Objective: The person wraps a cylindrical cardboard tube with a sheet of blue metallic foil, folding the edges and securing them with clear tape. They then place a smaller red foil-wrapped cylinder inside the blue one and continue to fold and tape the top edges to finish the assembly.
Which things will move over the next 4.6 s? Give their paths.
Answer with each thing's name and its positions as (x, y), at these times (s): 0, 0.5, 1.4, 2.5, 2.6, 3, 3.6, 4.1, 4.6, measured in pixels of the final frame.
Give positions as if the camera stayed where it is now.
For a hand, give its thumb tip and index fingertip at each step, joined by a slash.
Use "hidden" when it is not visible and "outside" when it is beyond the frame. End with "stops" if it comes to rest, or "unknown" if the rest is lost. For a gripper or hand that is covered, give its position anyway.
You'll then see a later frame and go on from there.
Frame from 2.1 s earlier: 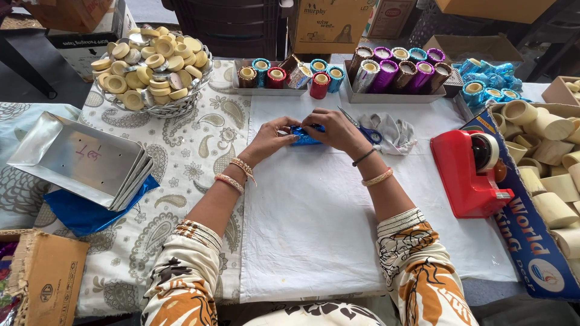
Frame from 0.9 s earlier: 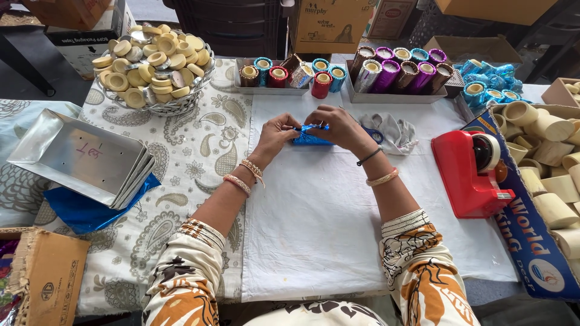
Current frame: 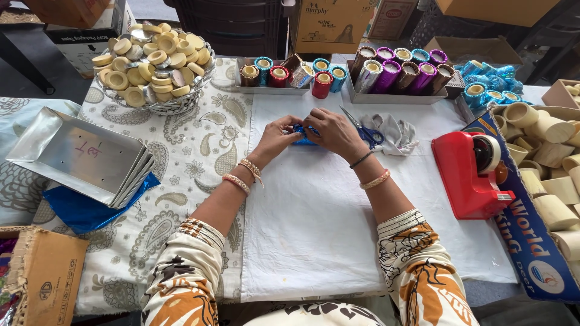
blue foil-wrapped tube: (306, 136) (306, 137) (309, 136) (315, 136) (315, 134) (314, 130) (300, 134) (300, 129) (298, 126)
left hand: (302, 136)/(304, 125) (301, 131)/(302, 126) (299, 137)/(299, 129) (306, 139)/(305, 119) (307, 143)/(307, 120) (310, 149)/(308, 119) (304, 157)/(299, 116) (306, 151)/(300, 119) (304, 151)/(293, 117)
right hand: (305, 132)/(307, 125) (305, 132)/(308, 124) (309, 138)/(309, 131) (318, 144)/(311, 133) (320, 146)/(312, 125) (327, 137)/(315, 118) (322, 126)/(305, 107) (306, 134)/(306, 124) (305, 135)/(300, 123)

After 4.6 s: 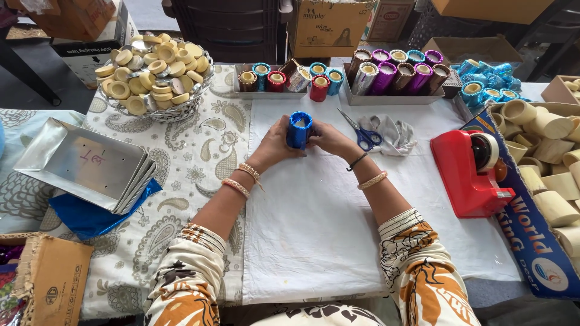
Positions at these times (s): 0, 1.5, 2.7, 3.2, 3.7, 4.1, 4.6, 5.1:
small silver-faced round cap: hidden hidden hidden hidden (196, 68) (289, 116) (296, 122) (297, 125)
left hand: (305, 155)/(294, 122) (173, 74)/(176, 63) (126, 70)/(127, 69) (148, 98)/(135, 89) (200, 73)/(203, 68) (285, 109)/(294, 106) (293, 114)/(298, 112) (300, 125)/(298, 116)
right hand: (306, 139)/(300, 128) (305, 130)/(300, 124) (367, 132)/(367, 124) (365, 130)/(370, 125) (361, 128)/(366, 113) (313, 125)/(310, 114) (305, 126)/(303, 118) (306, 120)/(305, 118)

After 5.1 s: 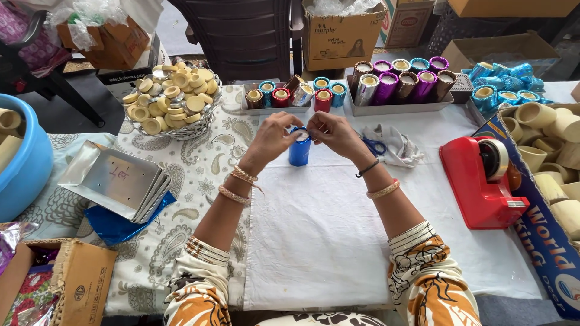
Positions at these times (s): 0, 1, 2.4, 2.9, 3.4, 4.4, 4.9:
blue foil-wrapped tube: (299, 148) (301, 147) (299, 146) (299, 136) (387, 98) (435, 102) (434, 103)
small silver-faced round cap: (300, 136) (300, 136) (299, 135) (299, 127) (394, 85) (445, 89) (444, 91)
left hand: (302, 135)/(301, 127) (296, 139)/(297, 133) (299, 168)/(301, 134) (300, 162)/(298, 137) (307, 155)/(299, 123) (304, 150)/(301, 127) (305, 150)/(302, 126)
right hand: (308, 130)/(308, 129) (312, 129)/(307, 127) (312, 127)/(305, 124) (296, 155)/(298, 125) (376, 115)/(389, 84) (425, 115)/(453, 89) (428, 106)/(453, 82)

